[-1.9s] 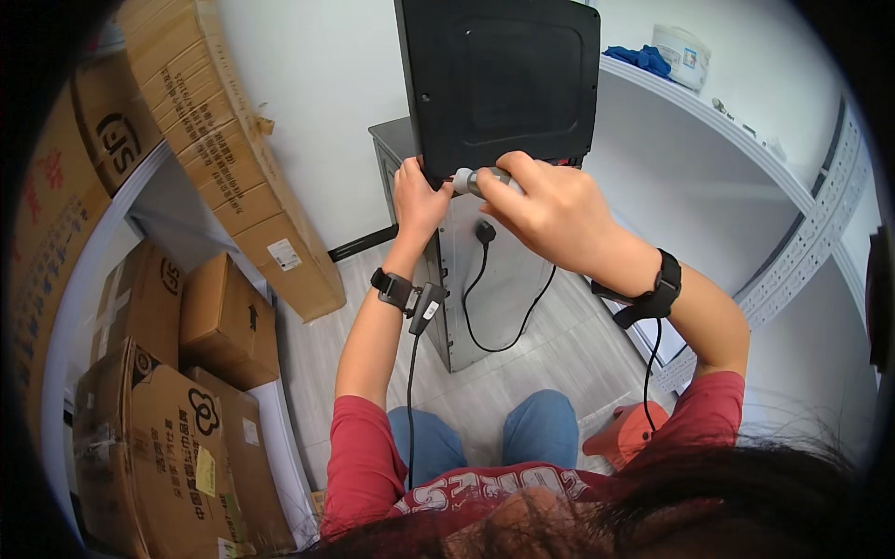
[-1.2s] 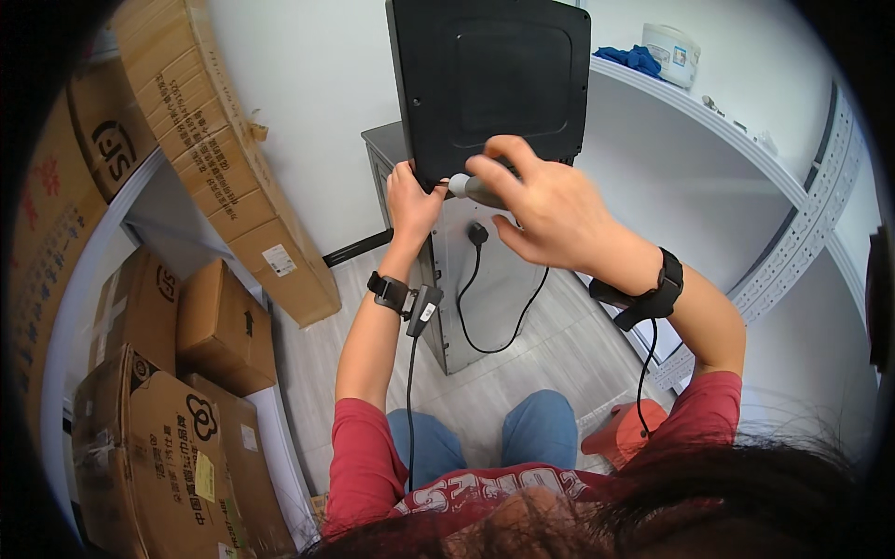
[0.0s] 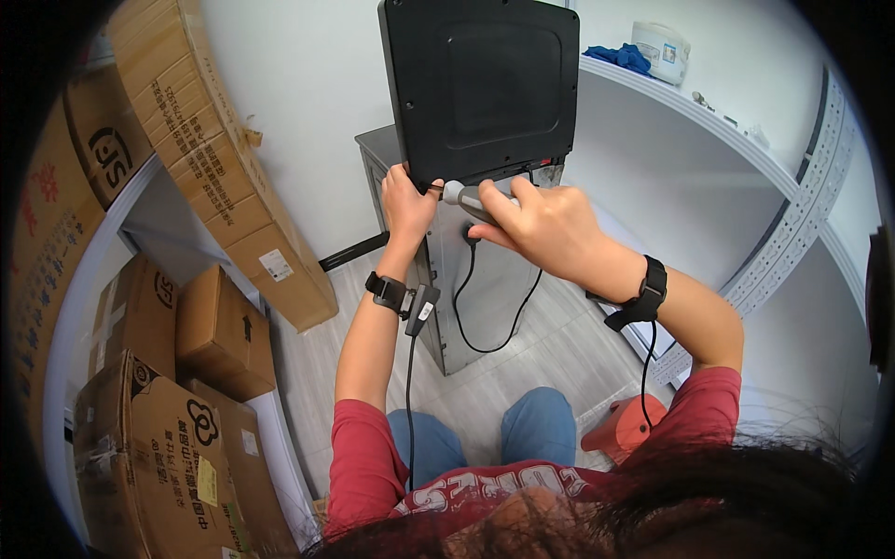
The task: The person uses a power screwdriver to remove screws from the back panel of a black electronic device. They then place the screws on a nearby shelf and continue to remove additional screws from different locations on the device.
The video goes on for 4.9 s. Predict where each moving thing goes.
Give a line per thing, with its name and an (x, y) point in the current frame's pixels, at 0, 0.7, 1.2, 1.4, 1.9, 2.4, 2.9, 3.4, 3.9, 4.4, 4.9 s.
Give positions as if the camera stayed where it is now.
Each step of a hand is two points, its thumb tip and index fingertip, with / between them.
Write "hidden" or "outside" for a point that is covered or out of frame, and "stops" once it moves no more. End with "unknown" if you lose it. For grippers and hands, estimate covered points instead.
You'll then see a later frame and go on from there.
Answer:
grey and white screwdriver: (466, 197) (470, 193) (472, 198) (467, 194) (464, 200) (474, 183) (475, 191) (472, 188) (457, 181) (463, 200) (469, 199)
right hand: (486, 225)/(489, 192) (494, 222)/(488, 200) (496, 227)/(499, 185) (486, 220)/(508, 191) (480, 224)/(508, 197) (490, 194)/(530, 184) (498, 213)/(499, 190) (496, 212)/(507, 178) (454, 192)/(466, 156) (499, 224)/(491, 214) (504, 221)/(507, 203)

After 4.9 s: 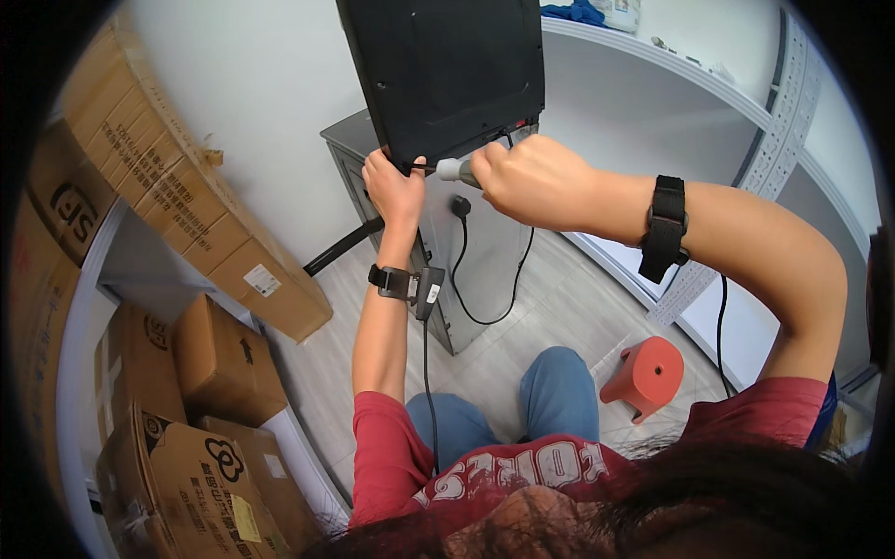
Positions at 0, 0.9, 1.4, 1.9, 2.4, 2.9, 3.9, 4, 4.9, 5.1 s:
grey and white screwdriver: (459, 169) (456, 176) (460, 167) (459, 163) (461, 154) (467, 146) (504, 166) (503, 169) (511, 175) (515, 177)
left hand: (421, 158)/(390, 152) (424, 158)/(393, 150) (423, 159)/(393, 150) (423, 158)/(391, 150) (422, 158)/(392, 149) (422, 157)/(390, 150) (422, 172)/(389, 160) (425, 176)/(401, 167) (423, 173)/(417, 174) (421, 172)/(419, 169)
right hand: (499, 186)/(499, 168) (472, 222)/(501, 172) (497, 186)/(504, 158) (492, 171)/(501, 148) (497, 169)/(489, 133) (486, 162)/(529, 156) (529, 179)/(562, 177) (529, 183)/(563, 181) (538, 191)/(570, 184) (543, 191)/(571, 185)

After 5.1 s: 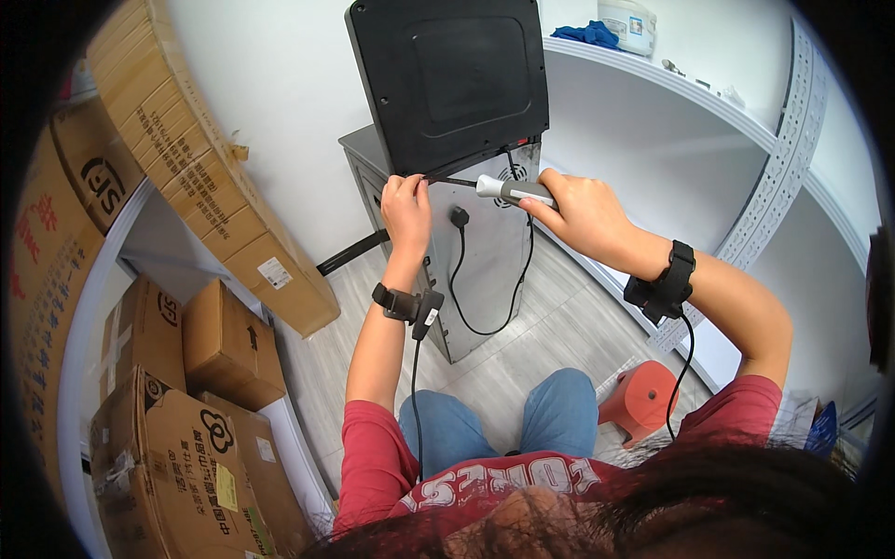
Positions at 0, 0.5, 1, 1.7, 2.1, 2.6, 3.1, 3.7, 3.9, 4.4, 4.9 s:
grey and white screwdriver: (499, 189) (507, 186) (512, 189) (517, 185) (521, 187) (522, 183) (522, 183) (536, 179) (536, 181) (536, 182) (573, 109)
left hand: (422, 182)/(421, 179) (425, 181)/(427, 175) (425, 178)/(430, 173) (424, 174)/(427, 170) (425, 174)/(427, 171) (429, 169)/(432, 164) (429, 170)/(432, 167) (434, 170)/(438, 165) (432, 169)/(438, 163) (433, 170)/(439, 164) (452, 109)/(439, 70)
right hand: (523, 203)/(552, 199) (531, 198)/(557, 195) (539, 203)/(562, 198) (544, 200)/(568, 196) (549, 202)/(567, 197) (550, 200)/(570, 195) (552, 201)/(571, 194) (570, 201)/(580, 184) (568, 202)/(580, 188) (568, 202)/(578, 187) (604, 133)/(606, 120)

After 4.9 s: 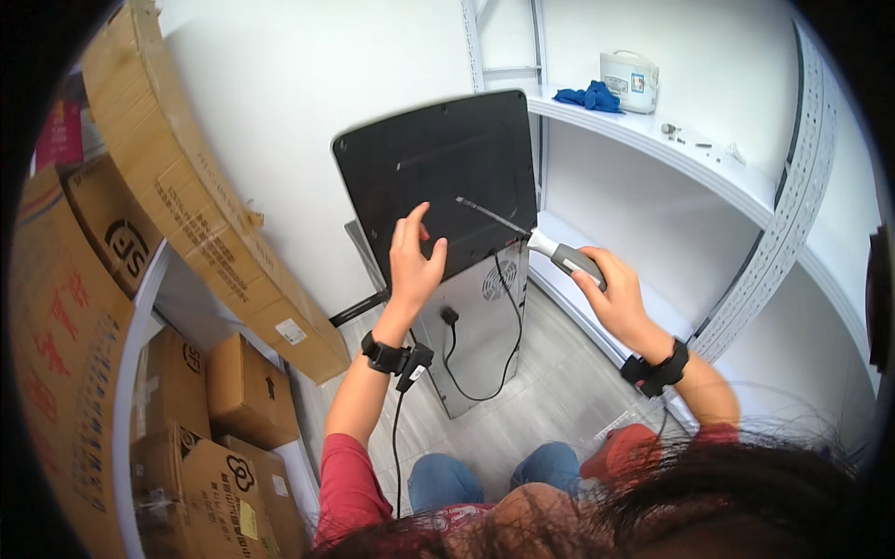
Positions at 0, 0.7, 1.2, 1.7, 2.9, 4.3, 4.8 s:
grey and white screwdriver: (548, 247) (517, 155) (506, 135) (488, 109) (497, 87) (498, 75) (513, 117)
left hand: (440, 240)/(427, 204) (438, 140)/(425, 125) (439, 145)/(426, 127) (439, 146)/(427, 126) (442, 145)/(425, 128) stops
right hand: (573, 274)/(580, 254) (533, 182)/(548, 168) (525, 172)/(535, 144) (494, 132)/(520, 123) (511, 109)/(531, 86) (506, 99)/(533, 64) (537, 131)/(559, 120)

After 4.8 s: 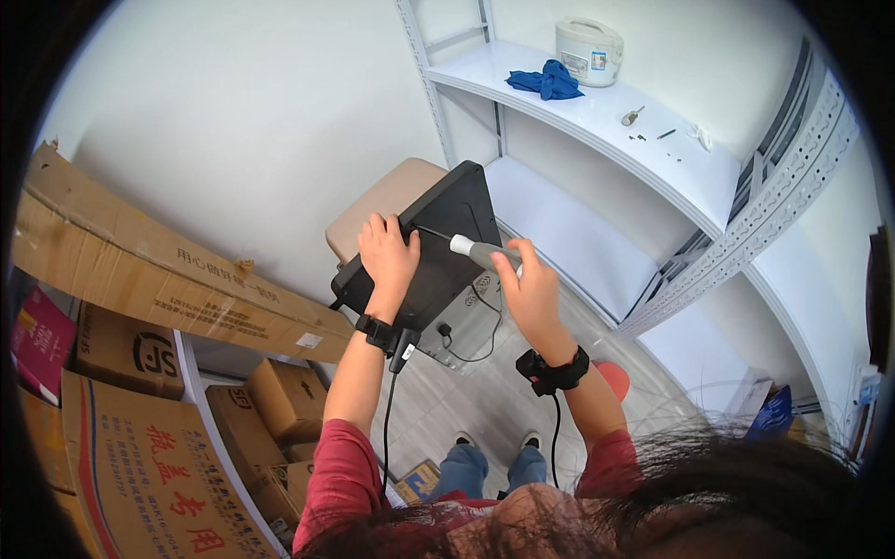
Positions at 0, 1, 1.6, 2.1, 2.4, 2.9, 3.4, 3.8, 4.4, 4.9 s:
grey and white screwdriver: (470, 249) (465, 260) (468, 270) (468, 261) (462, 260) (458, 253) (454, 250) (459, 255) (473, 246) (474, 249)
right hand: (491, 265)/(509, 245) (486, 290)/(501, 267) (479, 300)/(494, 280) (487, 289)/(498, 259) (484, 293)/(484, 270) (468, 276)/(494, 257) (472, 269)/(497, 253) (482, 285)/(486, 261) (498, 265)/(510, 238) (494, 281)/(511, 260)

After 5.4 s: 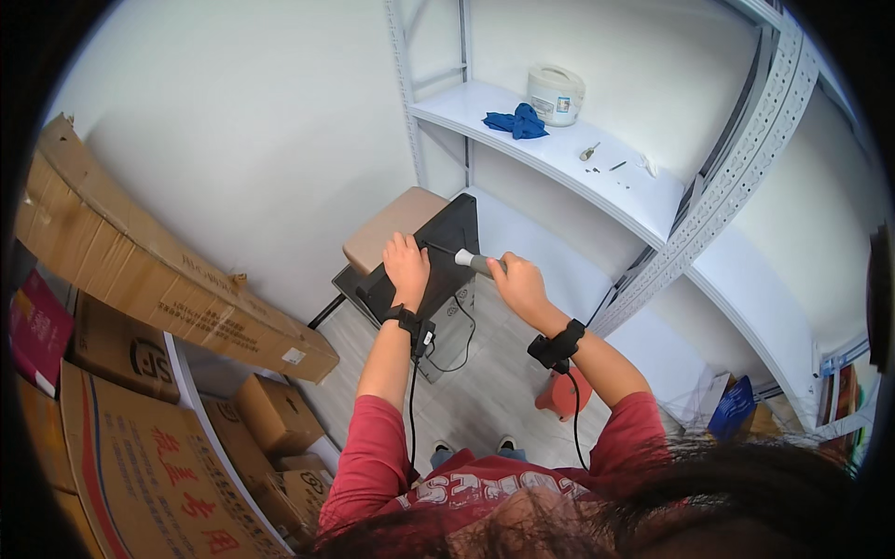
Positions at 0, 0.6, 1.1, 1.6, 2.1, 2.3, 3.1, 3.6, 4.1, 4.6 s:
grey and white screwdriver: (470, 260) (497, 275) (536, 310) (547, 320) (557, 318) (559, 318) (567, 323) (567, 318) (543, 291) (514, 243)
left hand: (423, 249)/(410, 243) (401, 242)/(399, 230) (463, 282)/(463, 282) (471, 304)/(477, 297) (479, 294)/(481, 293) (479, 291)/(487, 288) (486, 286)/(493, 286) (493, 285)/(500, 285) (486, 246)/(491, 241) (460, 211)/(455, 192)
right hand: (488, 261)/(504, 271) (518, 277)/(529, 282) (560, 316)/(564, 317) (572, 324)/(574, 324) (583, 323)/(584, 321) (584, 324)/(586, 321) (593, 330)/(593, 326) (588, 330)/(594, 321) (557, 319)/(565, 297) (526, 266)/(533, 250)

